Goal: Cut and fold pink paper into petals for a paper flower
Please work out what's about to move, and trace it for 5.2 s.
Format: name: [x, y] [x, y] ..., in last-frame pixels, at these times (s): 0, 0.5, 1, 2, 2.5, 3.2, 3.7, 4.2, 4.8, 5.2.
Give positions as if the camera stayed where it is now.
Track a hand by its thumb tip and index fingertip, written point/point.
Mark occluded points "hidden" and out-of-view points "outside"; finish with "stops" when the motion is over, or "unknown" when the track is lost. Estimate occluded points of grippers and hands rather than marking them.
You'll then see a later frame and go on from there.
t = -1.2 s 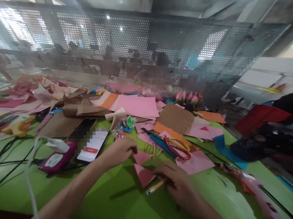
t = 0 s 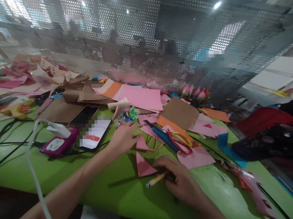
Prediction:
folded pink paper petal stack: [144, 166] [144, 167] [148, 166] [143, 175] [150, 161] [149, 169] [144, 175] [143, 170] [150, 166] [151, 170]
yellow-orange pencil: [156, 179] [154, 178] [169, 171] [159, 172] [166, 165] [166, 168] [159, 160] [156, 192] [176, 171] [176, 170]
left hand: [139, 135]/[143, 127] [134, 179]/[142, 169] [140, 164]/[142, 168] [144, 157]/[147, 155] [147, 170]/[150, 170] [139, 172]/[143, 173] [140, 190]/[151, 183] [129, 174]/[137, 165] [137, 171]/[141, 155] [137, 167]/[139, 169]
right hand: [169, 179]/[154, 169] [165, 175]/[153, 172] [160, 170]/[156, 164] [150, 174]/[152, 174] [155, 169]/[155, 164] [156, 168]/[156, 165] [168, 168]/[165, 166] [162, 182]/[153, 183] [161, 172]/[163, 175] [161, 173]/[162, 175]

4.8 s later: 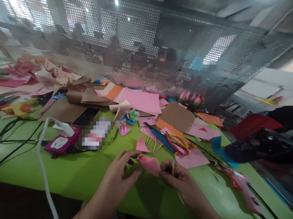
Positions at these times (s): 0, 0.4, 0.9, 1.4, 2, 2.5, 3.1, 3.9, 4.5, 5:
folded pink paper petal stack: [150, 165] [151, 169] [151, 164] [150, 160] [142, 167] [144, 166] [142, 164] [141, 163] [140, 161] [139, 160]
yellow-orange pencil: [174, 169] [174, 168] [175, 168] [171, 174] [150, 187] [156, 158] [142, 167] [144, 168] stops
left hand: [138, 169]/[142, 154] [138, 165]/[140, 167] [140, 164]/[141, 158] [133, 163]/[136, 158] [132, 175]/[141, 168] [137, 178]/[146, 173] [137, 177]/[143, 174] [126, 171]/[137, 167] [131, 171]/[140, 168] [132, 174]/[141, 169]
right hand: [160, 170]/[161, 173] [160, 171]/[161, 174] [161, 168]/[161, 170] [164, 169]/[160, 169] [162, 177]/[149, 171] [163, 163]/[159, 163] [151, 171]/[148, 168] [155, 171]/[150, 169] [150, 184]/[146, 173] [148, 170]/[149, 172]

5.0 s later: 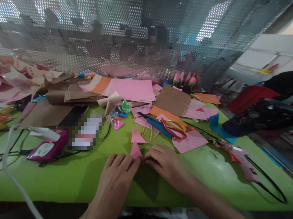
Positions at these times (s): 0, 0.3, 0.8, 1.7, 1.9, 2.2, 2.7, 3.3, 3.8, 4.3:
folded pink paper petal stack: [136, 152] [136, 151] [137, 150] [136, 154] [136, 154] [136, 152] [137, 151] [138, 150] [138, 148] [140, 145]
yellow-orange pencil: [143, 159] [144, 159] [144, 159] [144, 161] [144, 162] [143, 159] [143, 155] [141, 154] [140, 151] [142, 148]
left hand: [130, 166]/[139, 160] [137, 166]/[141, 165] [135, 163]/[141, 165] [133, 173]/[143, 166] [133, 176]/[143, 166] [133, 173]/[143, 163] [131, 164]/[142, 155] [133, 158]/[141, 147] [130, 156]/[138, 150] [133, 151]/[140, 143]
right hand: [146, 160]/[147, 162] [147, 158]/[146, 161] [151, 162]/[147, 163] [148, 161]/[147, 164] [148, 161]/[146, 164] [149, 161]/[146, 162] [149, 160]/[143, 159] [151, 160]/[142, 155] [148, 157]/[142, 152] [148, 153]/[144, 151]

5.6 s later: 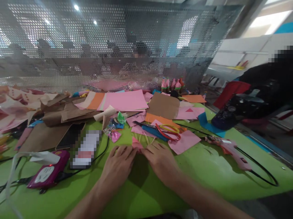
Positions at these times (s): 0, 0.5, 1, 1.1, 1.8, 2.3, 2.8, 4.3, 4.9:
folded pink paper petal stack: [138, 149] [137, 151] [137, 148] [137, 148] [137, 147] [137, 151] [138, 146] [140, 148] [136, 139]
yellow-orange pencil: hidden hidden hidden hidden hidden hidden hidden [148, 153] [155, 152]
left hand: [130, 158]/[137, 149] [130, 164]/[137, 153] [132, 160]/[138, 149] [132, 161]/[138, 149] [132, 166]/[136, 151] [131, 168]/[137, 152] [131, 166]/[137, 150] [134, 156]/[138, 158] [133, 140]/[132, 140]
right hand: [147, 154]/[142, 153] [147, 162]/[140, 153] [146, 158]/[141, 152] [146, 159]/[141, 152] [146, 160]/[140, 152] [145, 162]/[139, 152] [145, 160]/[141, 152] [150, 155]/[146, 151] [164, 136]/[159, 129]

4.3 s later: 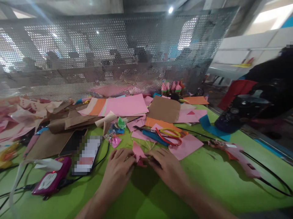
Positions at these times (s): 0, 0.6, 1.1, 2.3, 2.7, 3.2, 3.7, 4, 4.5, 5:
folded pink paper petal stack: [139, 154] [133, 145] [143, 143] [144, 149] [143, 145] [143, 142] [145, 146] [146, 146] [143, 141] [141, 136]
yellow-orange pencil: [147, 159] [154, 157] [160, 155] stops
left hand: [133, 162]/[137, 164] [130, 146]/[129, 146] [139, 138]/[142, 141] [138, 143]/[136, 142] [136, 142]/[134, 141] [137, 141]/[133, 140] [140, 144]/[137, 143] [139, 144]/[136, 143] [138, 141]/[134, 140] [138, 139]/[133, 138]
right hand: [150, 160]/[145, 156] [161, 141]/[157, 134] [143, 147]/[149, 148] [147, 143]/[151, 151] [147, 143]/[146, 141] [145, 143]/[151, 145] unknown

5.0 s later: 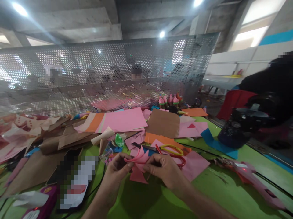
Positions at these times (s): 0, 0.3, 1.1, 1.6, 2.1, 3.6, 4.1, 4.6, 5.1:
folded pink paper petal stack: [139, 158] [139, 158] [139, 161] [139, 161] [140, 163] [130, 170] [135, 156] [133, 159] [126, 158]
single curled pink paper petal: hidden hidden hidden hidden hidden [143, 157] [138, 164] [142, 167] [134, 165]
left hand: [135, 162]/[130, 161] [135, 162]/[131, 160] [136, 165]/[134, 162] [136, 165]/[133, 163] [135, 164]/[133, 162] [128, 172]/[130, 167] [137, 165]/[137, 161] [134, 163]/[137, 151] [122, 156]/[125, 145]
right hand: [140, 166]/[146, 170] [142, 164]/[146, 169] [144, 162]/[148, 164] [148, 154]/[148, 155] [147, 156]/[148, 157] [148, 158]/[148, 157] [143, 168]/[141, 169] [142, 170]/[138, 163] [141, 169]/[138, 156]

